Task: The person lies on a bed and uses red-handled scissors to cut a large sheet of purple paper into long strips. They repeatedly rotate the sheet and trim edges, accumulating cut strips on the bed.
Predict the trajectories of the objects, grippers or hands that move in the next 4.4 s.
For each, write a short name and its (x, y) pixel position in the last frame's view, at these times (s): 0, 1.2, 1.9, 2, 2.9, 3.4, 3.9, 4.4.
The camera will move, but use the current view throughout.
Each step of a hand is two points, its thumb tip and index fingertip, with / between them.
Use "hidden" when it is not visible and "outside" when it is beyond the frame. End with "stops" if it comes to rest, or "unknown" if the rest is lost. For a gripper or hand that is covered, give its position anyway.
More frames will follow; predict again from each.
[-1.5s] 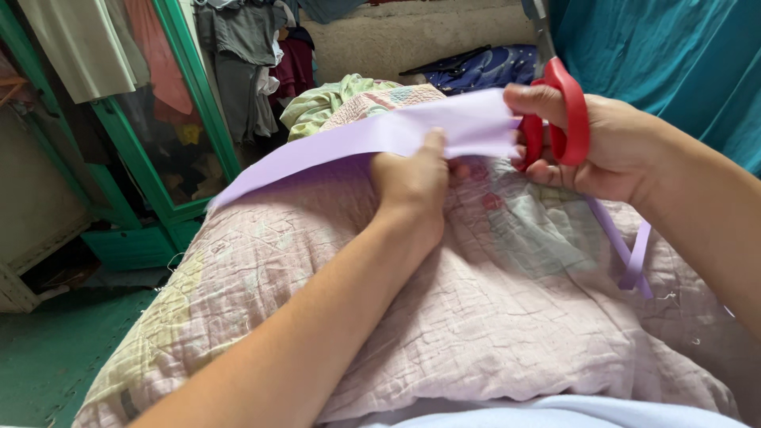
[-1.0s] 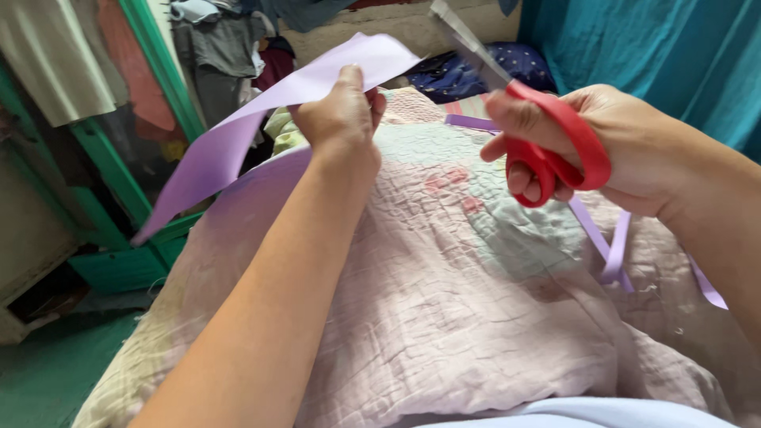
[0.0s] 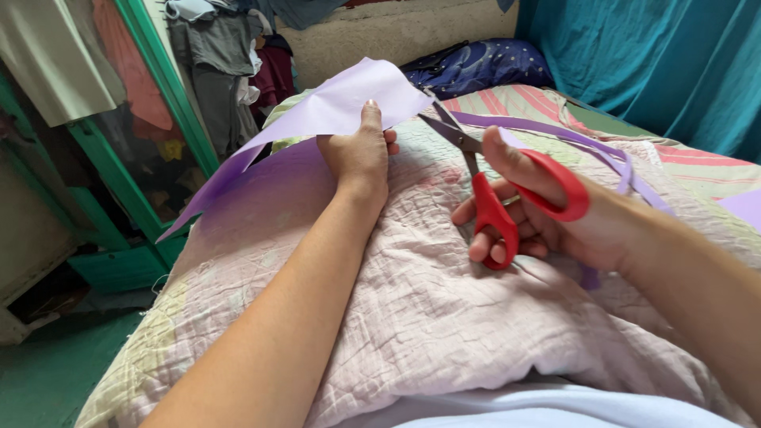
large purple paper sheet: (315, 115) (293, 89) (327, 99) (329, 89) (249, 71) (321, 87) (349, 133) (343, 145)
red-handled scissors: (482, 172) (472, 110) (496, 129) (501, 131) (502, 119) (511, 129) (530, 171) (524, 173)
left hand: (372, 99)/(366, 102) (361, 86)/(350, 93) (384, 97)/(382, 100) (378, 91)/(373, 99) (393, 49)/(402, 80) (423, 77)/(416, 89) (443, 124)/(443, 135) (441, 127)/(444, 139)
right hand: (497, 132)/(464, 220) (457, 112)/(438, 130) (484, 119)/(487, 183) (514, 123)/(499, 199) (518, 103)/(493, 174) (522, 107)/(510, 175) (519, 146)/(537, 224) (527, 151)/(525, 219)

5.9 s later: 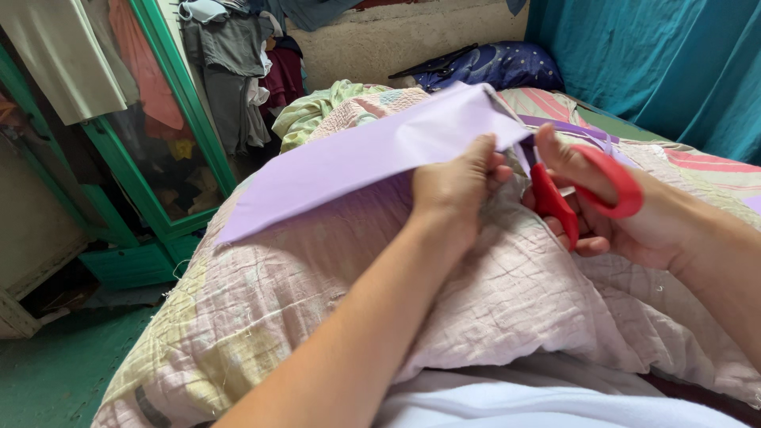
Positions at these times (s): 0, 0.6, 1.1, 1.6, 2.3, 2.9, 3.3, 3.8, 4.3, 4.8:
large purple paper sheet: (369, 155) (381, 159) (388, 164) (393, 169) (409, 165) (422, 162) (401, 146) (354, 70) (366, 78) (369, 95)
red-handled scissors: (541, 160) (554, 149) (569, 140) (572, 141) (580, 149) (594, 143) (582, 132) (536, 148) (538, 142) (544, 150)
left hand: (492, 132)/(494, 143) (520, 135)/(523, 148) (541, 143)/(544, 155) (565, 153)/(572, 173) (585, 182)/(597, 189) (620, 191)/(628, 200) (529, 133)/(543, 148) (437, 70)/(436, 85) (465, 83)/(463, 96) (459, 92)/(459, 106)
right hand: (553, 125)/(532, 194) (565, 118)/(549, 206) (586, 101)/(546, 184) (579, 107)/(562, 188) (577, 118)/(560, 186) (594, 111)/(535, 166) (591, 92)/(550, 175) (554, 130)/(534, 204) (563, 123)/(530, 188) (556, 125)/(547, 197)

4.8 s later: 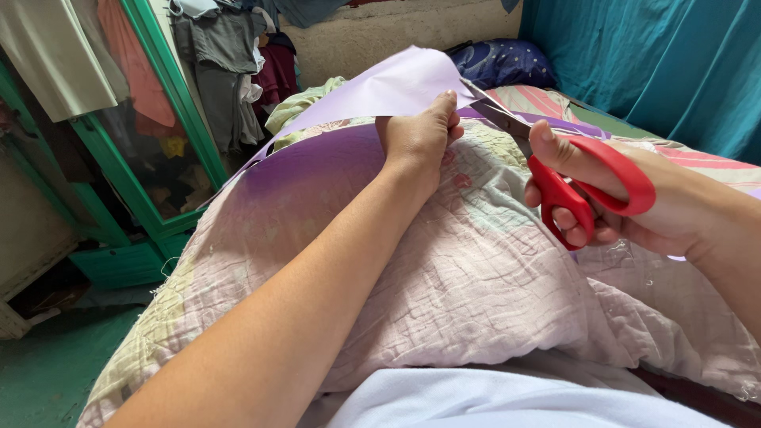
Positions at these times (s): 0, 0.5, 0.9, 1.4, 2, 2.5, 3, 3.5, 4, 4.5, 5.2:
large purple paper sheet: (363, 95) (348, 134) (347, 143) (356, 145) (363, 148) (368, 160) (372, 164) (387, 167) (403, 167) (414, 183) (385, 200)
red-handled scissors: (537, 152) (530, 161) (525, 172) (525, 171) (527, 171) (531, 168) (539, 158) (555, 160) (568, 155) (574, 127) (536, 152)
left hand: (453, 92)/(453, 107) (449, 113)/(450, 127) (454, 123)/(456, 140) (465, 135)/(465, 150) (477, 138)/(478, 150) (493, 151)/(497, 164) (513, 161)/(514, 179) (540, 173)/(542, 192) (565, 184)/(565, 205) unknown
right hand: (549, 128)/(541, 199) (533, 141)/(529, 216) (531, 146)/(529, 218) (533, 147)/(527, 211) (536, 155)/(532, 211) (541, 142)/(528, 211) (558, 132)/(527, 216) (567, 126)/(540, 199) (569, 121)/(535, 191) (588, 105)/(543, 182) (530, 141)/(530, 188)

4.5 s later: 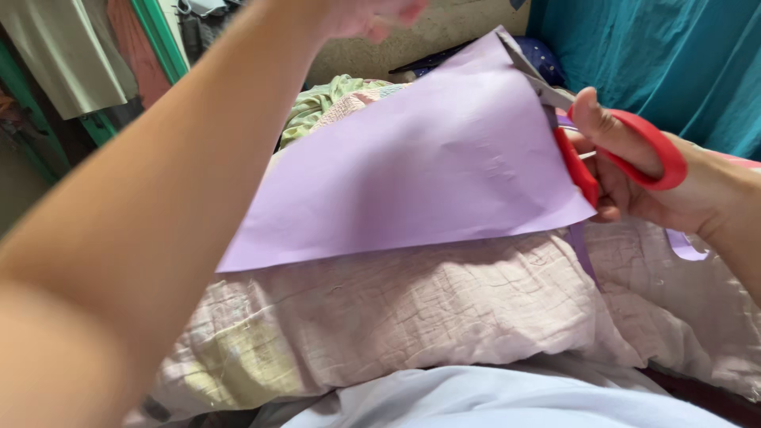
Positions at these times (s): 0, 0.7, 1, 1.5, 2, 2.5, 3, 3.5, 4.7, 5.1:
large purple paper sheet: (416, 178) (388, 195) (392, 192) (398, 206) (396, 223) (395, 225) (384, 203) (408, 205) (372, 211) (354, 173)
red-handled scissors: (577, 121) (539, 146) (536, 135) (536, 137) (535, 137) (540, 144) (565, 128) (492, 88) (585, 118) (569, 125)
right hand: (591, 98)/(545, 177) (533, 135)/(533, 183) (537, 121)/(511, 170) (532, 118)/(524, 174) (533, 119)/(518, 178) (538, 121)/(534, 187) (583, 116)/(528, 162) (573, 157)/(551, 160) (541, 147)/(545, 144) (607, 107)/(551, 181)

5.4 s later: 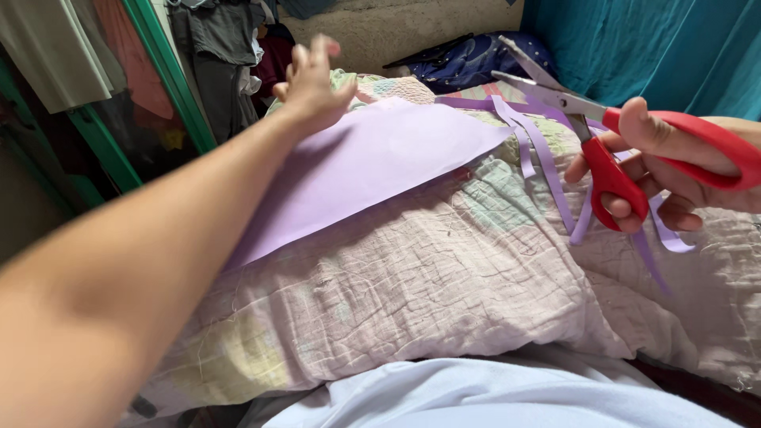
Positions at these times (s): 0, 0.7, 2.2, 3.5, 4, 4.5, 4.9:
large purple paper sheet: (363, 164) (327, 173) (333, 172) (323, 178) (320, 157) (318, 167) (318, 168)
red-handled scissors: (601, 131) (619, 164) (576, 170) (552, 179) (501, 129) stops
left hand: (366, 85)/(349, 52) (415, 156)/(422, 113) (433, 154)/(445, 113) (432, 162)/(439, 120) (402, 135)/(418, 100) (411, 145)/(425, 127) (415, 140)/(422, 139)
right hand: (622, 106)/(586, 176) (638, 163)/(629, 202) (581, 151)/(580, 213) (545, 148)/(560, 220) (496, 100)/(500, 176) (499, 116)/(520, 192) (498, 113)/(518, 182)

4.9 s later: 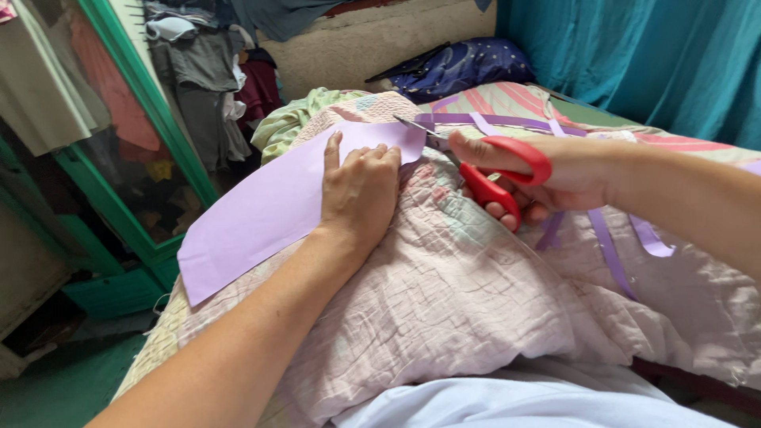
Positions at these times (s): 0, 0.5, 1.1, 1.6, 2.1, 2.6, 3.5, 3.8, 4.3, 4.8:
large purple paper sheet: (295, 196) (297, 197) (299, 188) (315, 183) (309, 187) (309, 188) (314, 188) (314, 190) (316, 187) (325, 185)
red-handled scissors: (466, 155) (463, 133) (498, 134) (520, 142) (512, 148) (496, 151) (495, 154) (494, 159) (487, 147) (491, 141)
left hand: (386, 163)/(393, 160) (388, 158)/(398, 148) (398, 139)/(417, 132) (421, 147)/(438, 135) (415, 149)/(430, 137) (421, 155)/(435, 142) (427, 163)/(440, 148) (427, 164)/(439, 149) (441, 164)/(450, 149) (453, 168)/(467, 148)
right hand: (458, 135)/(487, 198) (451, 109)/(467, 181) (498, 116)/(523, 181) (511, 115)/(537, 195) (497, 126)/(521, 189) (487, 119)/(511, 201) (485, 129)/(497, 195) (482, 134)/(501, 195) (479, 117)/(494, 191) (485, 112)/(488, 186)

